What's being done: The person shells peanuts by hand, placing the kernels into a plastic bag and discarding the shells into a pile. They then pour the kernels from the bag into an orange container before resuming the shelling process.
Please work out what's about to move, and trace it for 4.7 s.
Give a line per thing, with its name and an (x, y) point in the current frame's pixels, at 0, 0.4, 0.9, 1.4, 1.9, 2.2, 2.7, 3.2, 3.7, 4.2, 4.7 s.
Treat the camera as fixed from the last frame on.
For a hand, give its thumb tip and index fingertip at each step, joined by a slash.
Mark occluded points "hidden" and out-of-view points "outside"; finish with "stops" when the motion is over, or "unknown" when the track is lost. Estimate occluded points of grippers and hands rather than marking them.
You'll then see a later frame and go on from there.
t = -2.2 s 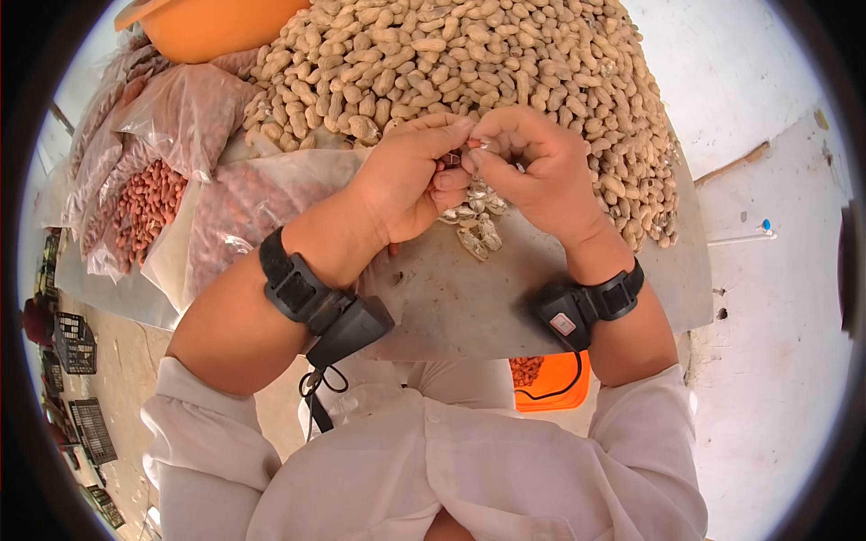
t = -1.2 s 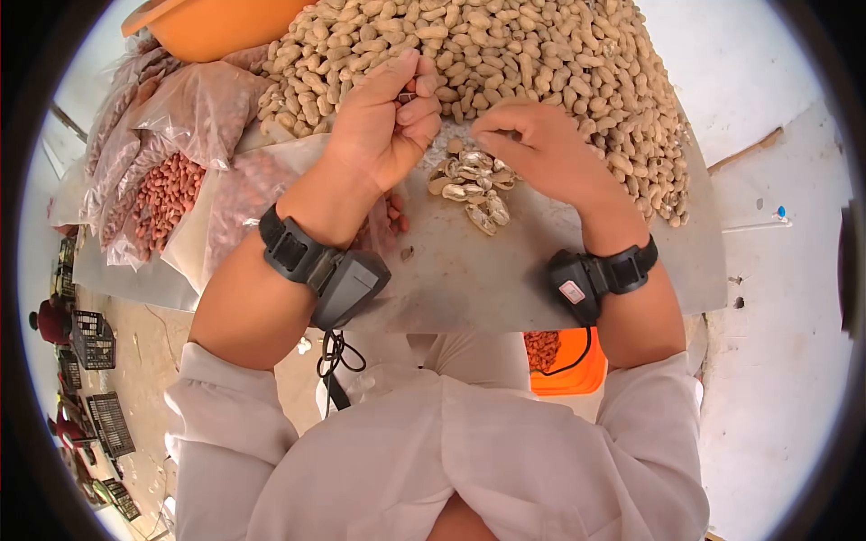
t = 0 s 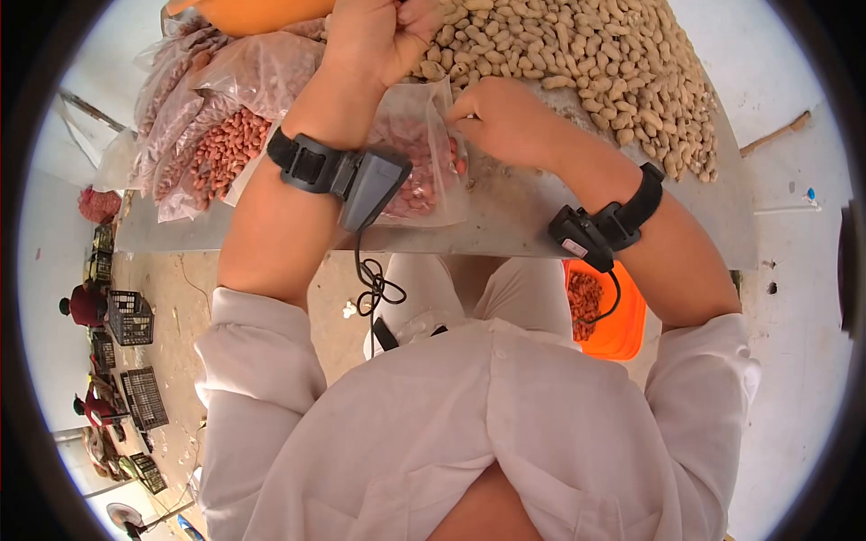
clear plastic bag of peanut kernels: (406, 160) (398, 176) (400, 181) (376, 169) (376, 161) (373, 166) (358, 178) (341, 171) (305, 136) (223, 126) (339, 129)
handful of red peanut kernels: (445, 57) (451, 100) hidden hidden hidden hidden (376, 141) hidden hidden hidden hidden
left hand: outside (494, 118)/(488, 132) (418, 151)/(447, 133) (394, 122)/(413, 108) (324, 171)/(328, 164) (346, 181)/(340, 179) (398, 111)/(403, 120) (378, 136)/(385, 125) (252, 106)/(263, 93) (170, 33)/(176, 25) (335, 62)/(361, 21)
right hand: (466, 129)/(462, 132) (450, 112)/(446, 104) (455, 115)/(443, 105) (459, 152)/(440, 134) (455, 125)/(441, 124) (431, 127)/(414, 125) (421, 128)/(407, 124) (432, 113)/(419, 113) (354, 64)/(348, 71) (240, 38)/(235, 48) (456, 198)/(444, 190)

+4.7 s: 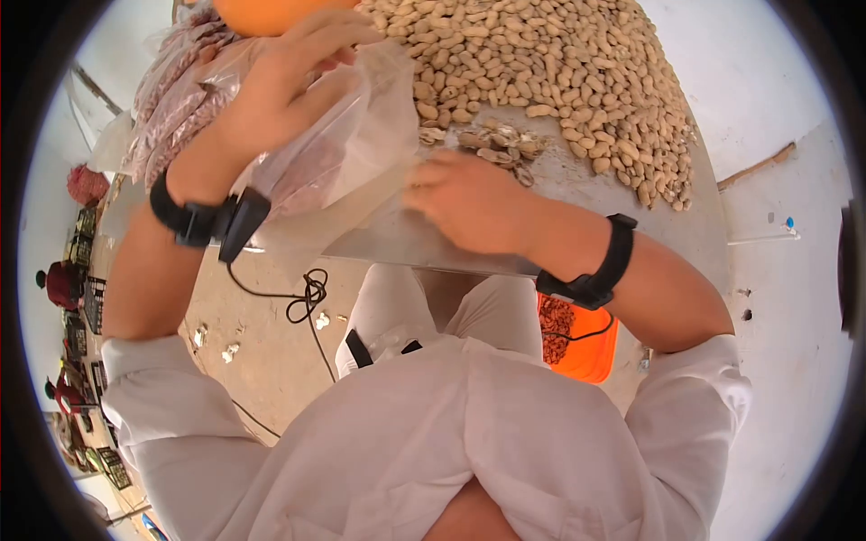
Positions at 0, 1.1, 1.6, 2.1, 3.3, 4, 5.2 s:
clear plastic bag of peanut kernels: (338, 138) (339, 116) (359, 108) stops
heap of empty peanut shells: (490, 145) (458, 161) (469, 159) (481, 156) (477, 157) (470, 153) (470, 153)
left hand: (342, 75)/(371, 39) (303, 201)/(298, 119) outside (409, 50)/(427, 47) (315, 17)/(339, 19) (288, 19)/(317, 19) (294, 20)/(319, 22)
right hand: (437, 213)/(427, 205) (492, 158)/(456, 147) (459, 156)/(426, 144) (469, 113)/(442, 100) (489, 148)/(465, 134) (442, 114)/(424, 113) (436, 116)/(409, 102)

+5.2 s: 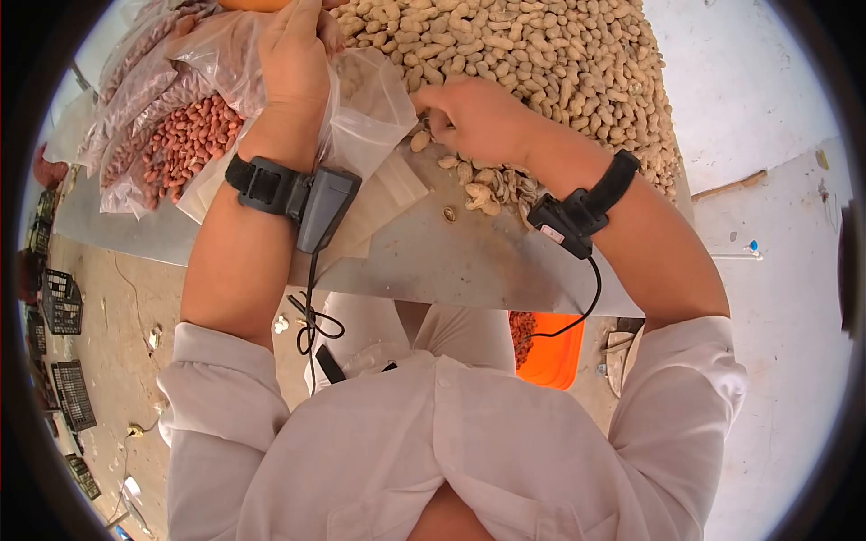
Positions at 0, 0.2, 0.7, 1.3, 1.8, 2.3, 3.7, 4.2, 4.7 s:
heap of empty peanut shells: (492, 185) (492, 185) (492, 185) (520, 169) (527, 184) (531, 192) (702, 226) (622, 362) hidden
left hand: outside/(337, 1) outside outside/(340, 1) outside/(347, 1) outside/(351, 2) outside/(361, 7) outside/(361, 0) (337, 4)/outside (311, 21)/outside
right hand: (450, 133)/(420, 113) (447, 128)/(425, 110) (444, 129)/(429, 115) (437, 221)/(428, 185) (528, 210)/(524, 177) (520, 225)/(508, 160) (693, 223)/(694, 203) (617, 357)/(620, 350) (609, 354)/(610, 352)

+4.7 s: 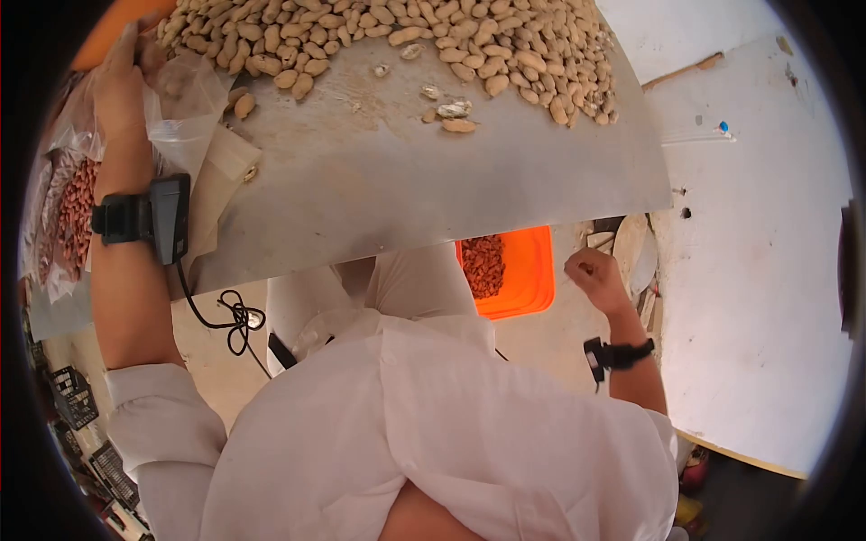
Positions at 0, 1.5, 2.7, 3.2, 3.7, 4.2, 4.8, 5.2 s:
small bunch of leftover peanut shells: (451, 111) (345, 112) (354, 165) (451, 126) (418, 168) (591, 227) hidden hidden
small peanut shell fragment: (250, 173) (250, 173) (250, 173) (250, 173) (380, 172) (375, 172) (375, 172) hidden
left hand: (127, 53)/(136, 23) (118, 36)/(142, 29) (121, 38)/(143, 32) (126, 33)/(152, 25) (129, 31)/(156, 19) stops
right hand: (570, 269)/(571, 265) (349, 135)/(312, 106) (333, 169)/(325, 165) (427, 144)/(421, 128) (419, 176)/(409, 168) (593, 222)/(590, 217) (564, 279)/(567, 269) (397, 193)/(388, 186)

